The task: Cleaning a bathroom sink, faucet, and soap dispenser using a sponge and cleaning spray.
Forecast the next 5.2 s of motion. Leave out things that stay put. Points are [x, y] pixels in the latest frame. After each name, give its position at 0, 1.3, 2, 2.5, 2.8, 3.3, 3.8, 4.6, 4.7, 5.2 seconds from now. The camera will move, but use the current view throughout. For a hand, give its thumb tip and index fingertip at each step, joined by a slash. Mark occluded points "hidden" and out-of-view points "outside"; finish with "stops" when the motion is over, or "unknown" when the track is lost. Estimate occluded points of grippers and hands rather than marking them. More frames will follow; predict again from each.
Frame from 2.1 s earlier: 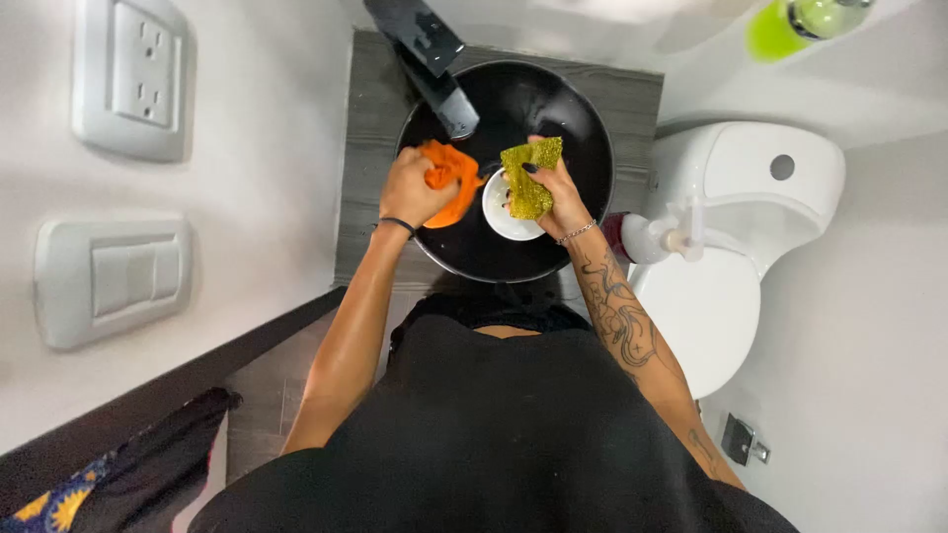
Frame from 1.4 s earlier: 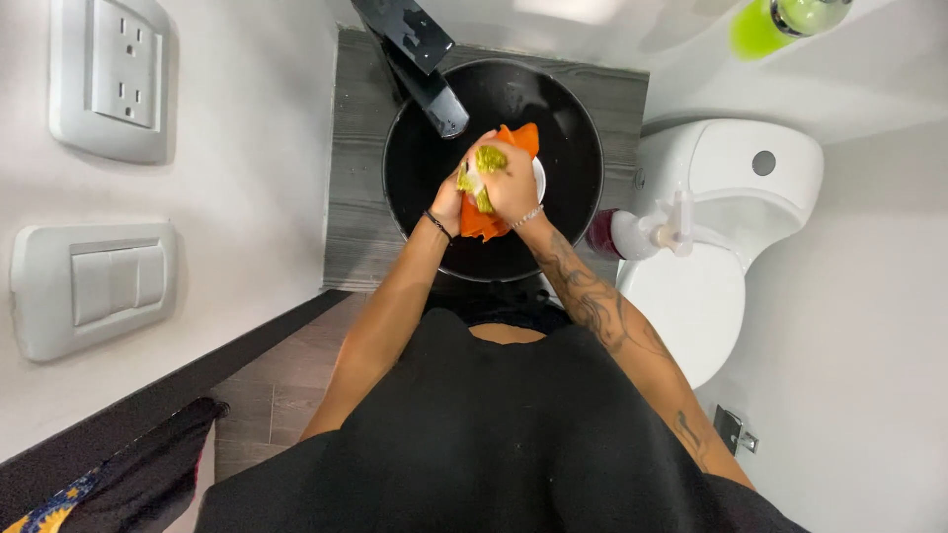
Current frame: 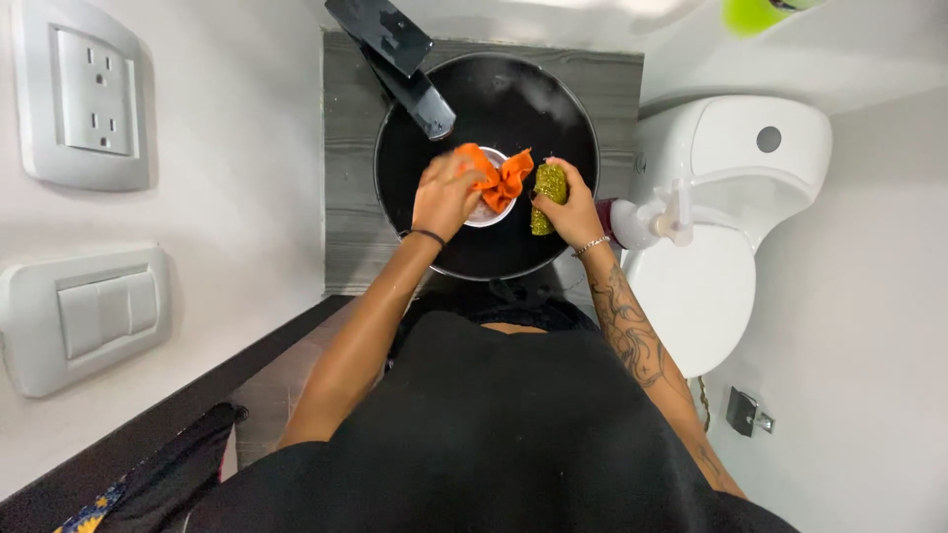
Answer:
yellow scouring sponge: [548, 195] [560, 185] [490, 182] [480, 182] [480, 185] [516, 179] [510, 178] [562, 181] [562, 182] [500, 197]
spray bottle with purple liquid: [640, 222] [640, 222] [640, 222] [640, 222] [640, 222] [640, 222] [640, 222] [620, 268] [625, 276] [669, 258]
left hand: [478, 195]/[481, 181] [509, 188]/[512, 179] [464, 192]/[461, 164] [467, 187]/[466, 161] [462, 183]/[463, 157] [479, 179]/[464, 147] [511, 172]/[522, 150] [553, 172]/[562, 157] [554, 172]/[564, 158] [510, 207]/[505, 178]
right hand: [536, 198]/[546, 161] [578, 168]/[558, 149] [487, 192]/[492, 154] [483, 180]/[487, 159] [487, 184]/[483, 175] [541, 182]/[541, 167] [645, 230]/[734, 200] [610, 268]/[613, 250] [613, 270]/[609, 248] [665, 201]/[667, 194]

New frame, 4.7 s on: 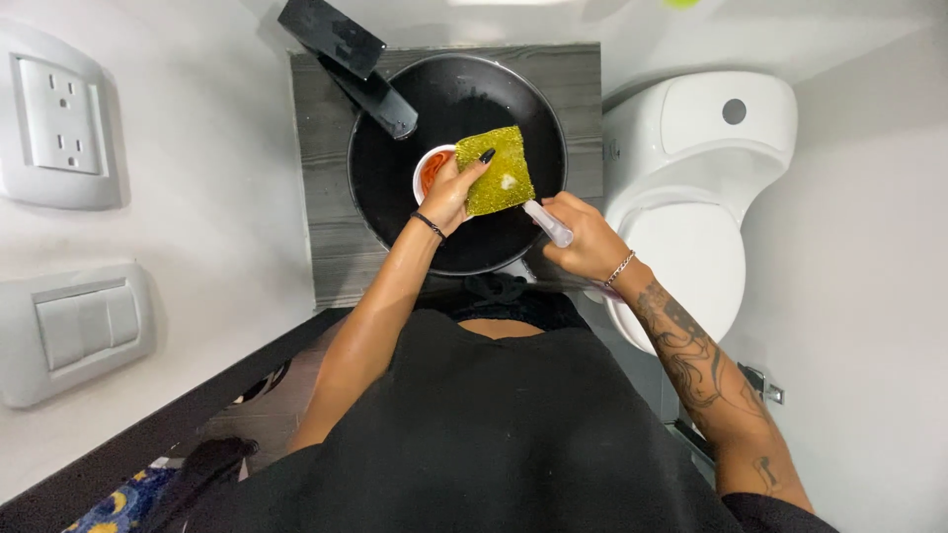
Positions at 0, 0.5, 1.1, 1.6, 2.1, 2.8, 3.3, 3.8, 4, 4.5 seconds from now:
yellow scouring sponge: [495, 170] [441, 193] [409, 292] [334, 360] [296, 427] [277, 409] [290, 396] [311, 383] [335, 375] [413, 336]
spray bottle with purple liquid: [575, 252] [621, 231] [625, 322] [537, 341] [392, 336] [406, 292] [411, 256] [468, 280] [520, 275] [609, 297]
left hand: [485, 162]/[494, 147] [451, 202]/[444, 175] [422, 294]/[410, 276] [344, 362]/[332, 347] [305, 433]/[292, 408] [284, 418]/[278, 387] [295, 405]/[291, 372] [318, 390]/[313, 359] [345, 381]/[341, 350] [424, 344]/[419, 317]
right hand: [549, 244]/[542, 224] [598, 175]/[600, 169] [594, 298]/[594, 287] [485, 340]/[489, 330] [319, 330]/[324, 324] [339, 284]/[341, 273] [323, 255]/[328, 251] [395, 275]/[393, 263] [462, 255]/[468, 251] [595, 262]/[597, 254]

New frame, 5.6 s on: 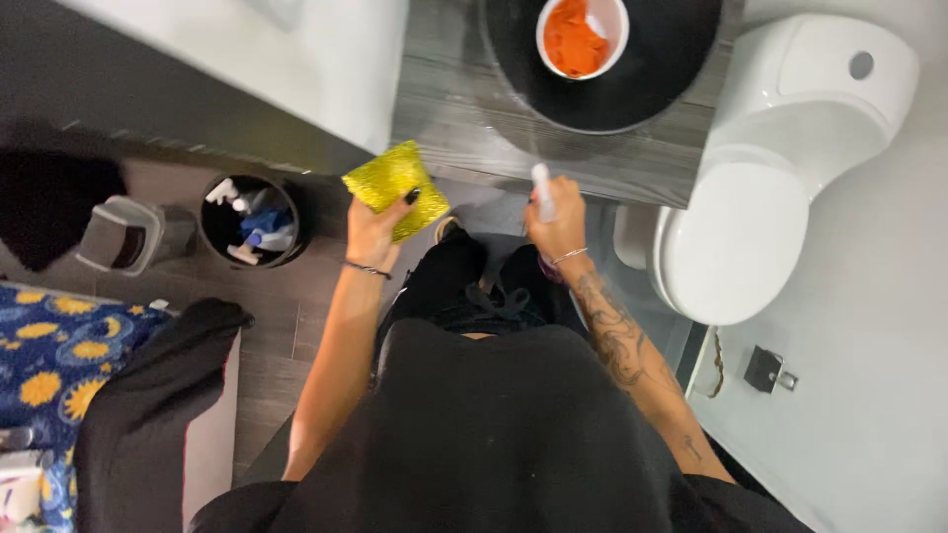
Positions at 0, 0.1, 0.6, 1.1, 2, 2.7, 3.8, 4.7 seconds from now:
yellow scouring sponge: [396, 191] [392, 199] [380, 210] [413, 180] [445, 138] [521, 66] [412, 148] [377, 198]
spray bottle with purple liquid: [550, 219] [537, 222] [573, 152] [664, 236] [705, 187] outside [649, 230] [520, 212]
left hand: [410, 203]/[393, 172] [405, 211]/[388, 180] [390, 220]/[383, 190] [425, 189]/[421, 157] [459, 144]/[448, 120] [536, 63]/[516, 50] [428, 151]/[414, 126] [393, 203]/[377, 173]
right hand: [533, 205]/[537, 198] [524, 196]/[527, 190] [560, 83]/[564, 80] [655, 147]/[663, 153] [675, 123]/[681, 121] outside [644, 210]/[648, 198] [506, 189]/[510, 181]

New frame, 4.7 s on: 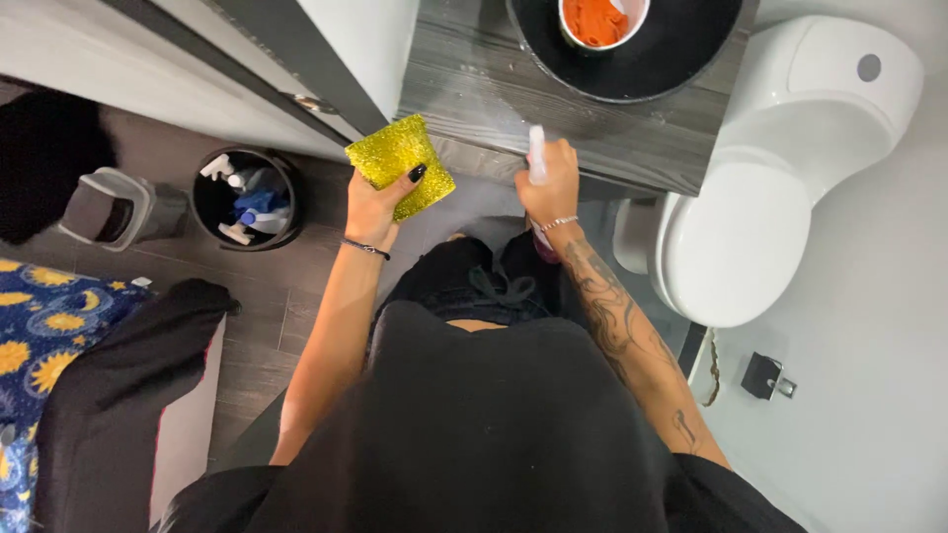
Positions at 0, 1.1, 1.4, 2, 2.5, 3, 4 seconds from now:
yellow scouring sponge: [400, 167] [385, 175] [378, 172] [395, 162] [525, 122] [585, 67] [503, 37]
spray bottle with purple liquid: [541, 192] [503, 160] [499, 134] [527, 195] [648, 250] [737, 187] [700, 58]
left hand: [417, 172]/[401, 142] [399, 180]/[388, 148] [389, 177]/[377, 146] [409, 169]/[395, 141] [539, 135]/[532, 106] [596, 78]/[588, 51] [517, 35]/[498, 21]
right hand: [527, 169]/[532, 160] [489, 146]/[496, 138] [481, 109]/[491, 101] [493, 159]/[497, 150] [670, 189]/[674, 190] [775, 103]/[776, 106] outside

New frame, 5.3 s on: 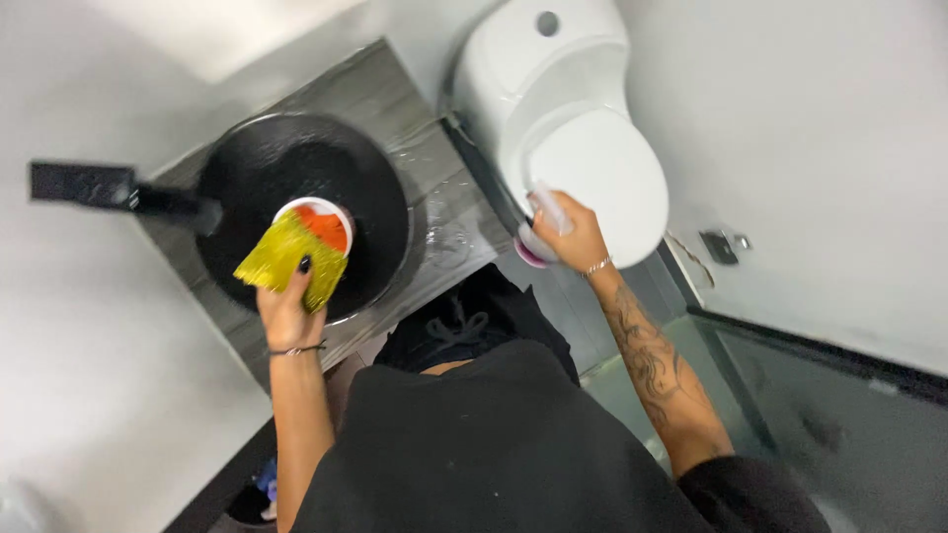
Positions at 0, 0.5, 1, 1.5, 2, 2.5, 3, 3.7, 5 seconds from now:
orange cloth: [321, 228] [321, 228] [321, 228] [321, 228] [321, 228] [321, 228] [310, 245] [225, 339] [294, 354]
yellow scouring sponge: [290, 262] [358, 208] [462, 138] [466, 140] [470, 236] [404, 187] [369, 280] [308, 190] [279, 222]
small white plastic tub: [314, 234] [314, 234] [314, 234] [314, 234] [314, 234] [314, 234] [308, 241] [215, 341] [287, 356]
spray bottle with purple liquid: [542, 228] [599, 175] [641, 176] [654, 190] stops
left hand: [307, 270]/[282, 239] [376, 212]/[356, 183] [477, 145]/[459, 122] [481, 147]/[462, 124] [466, 242]/[456, 218] [354, 271]/[326, 258] [297, 276]/[282, 251] [232, 370]/[226, 357] [317, 368]/[297, 371]
right hand: [535, 220]/[531, 196] [617, 165]/[624, 150] [675, 156]/[676, 146] [700, 169]/[724, 161] [483, 228]/[465, 211] [409, 188]/[405, 164] [391, 276]/[364, 275] [312, 211]/[306, 205] [291, 228]/[288, 226]

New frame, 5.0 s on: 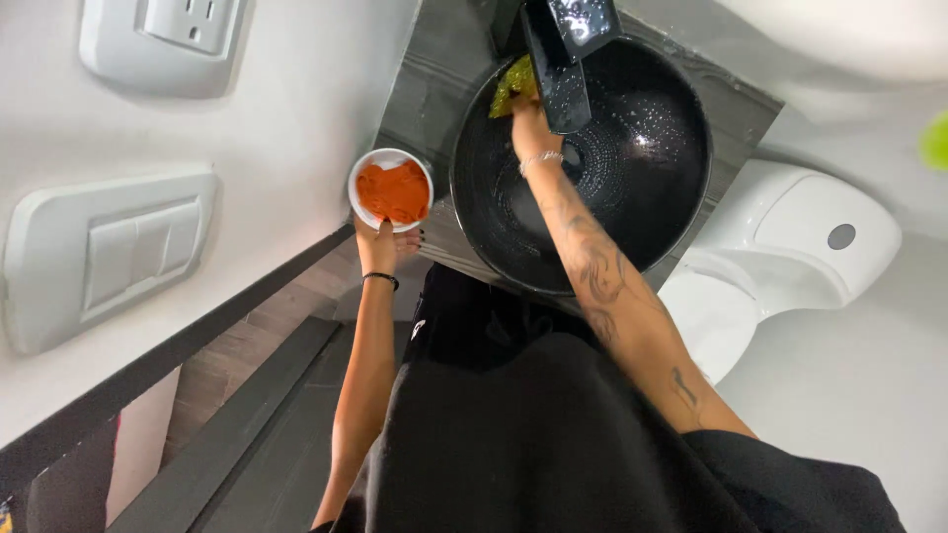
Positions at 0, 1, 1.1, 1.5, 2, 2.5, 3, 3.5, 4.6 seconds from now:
orange cloth: [393, 192] [381, 162] stops
yellow scouring sponge: [514, 86] [482, 197] [472, 96] [458, 144] [596, 217] [620, 204] [520, 31] hidden outside
small white plastic tub: [391, 190] [380, 160] stops
left hand: [387, 218]/[364, 198] [387, 235]/[355, 213] [388, 238]/[358, 215] [384, 239]/[357, 212] [388, 236]/[367, 203] [360, 231]/[333, 208] [352, 257]/[325, 232] [347, 275]/[339, 249] [356, 271]/[357, 250]
right hand: [517, 103]/[514, 96] [503, 222]/[483, 182] [485, 131]/[487, 96] [476, 154]/[468, 121] [595, 228]/[571, 209] [608, 199]/[600, 172] [519, 46]/[540, 29] unknown

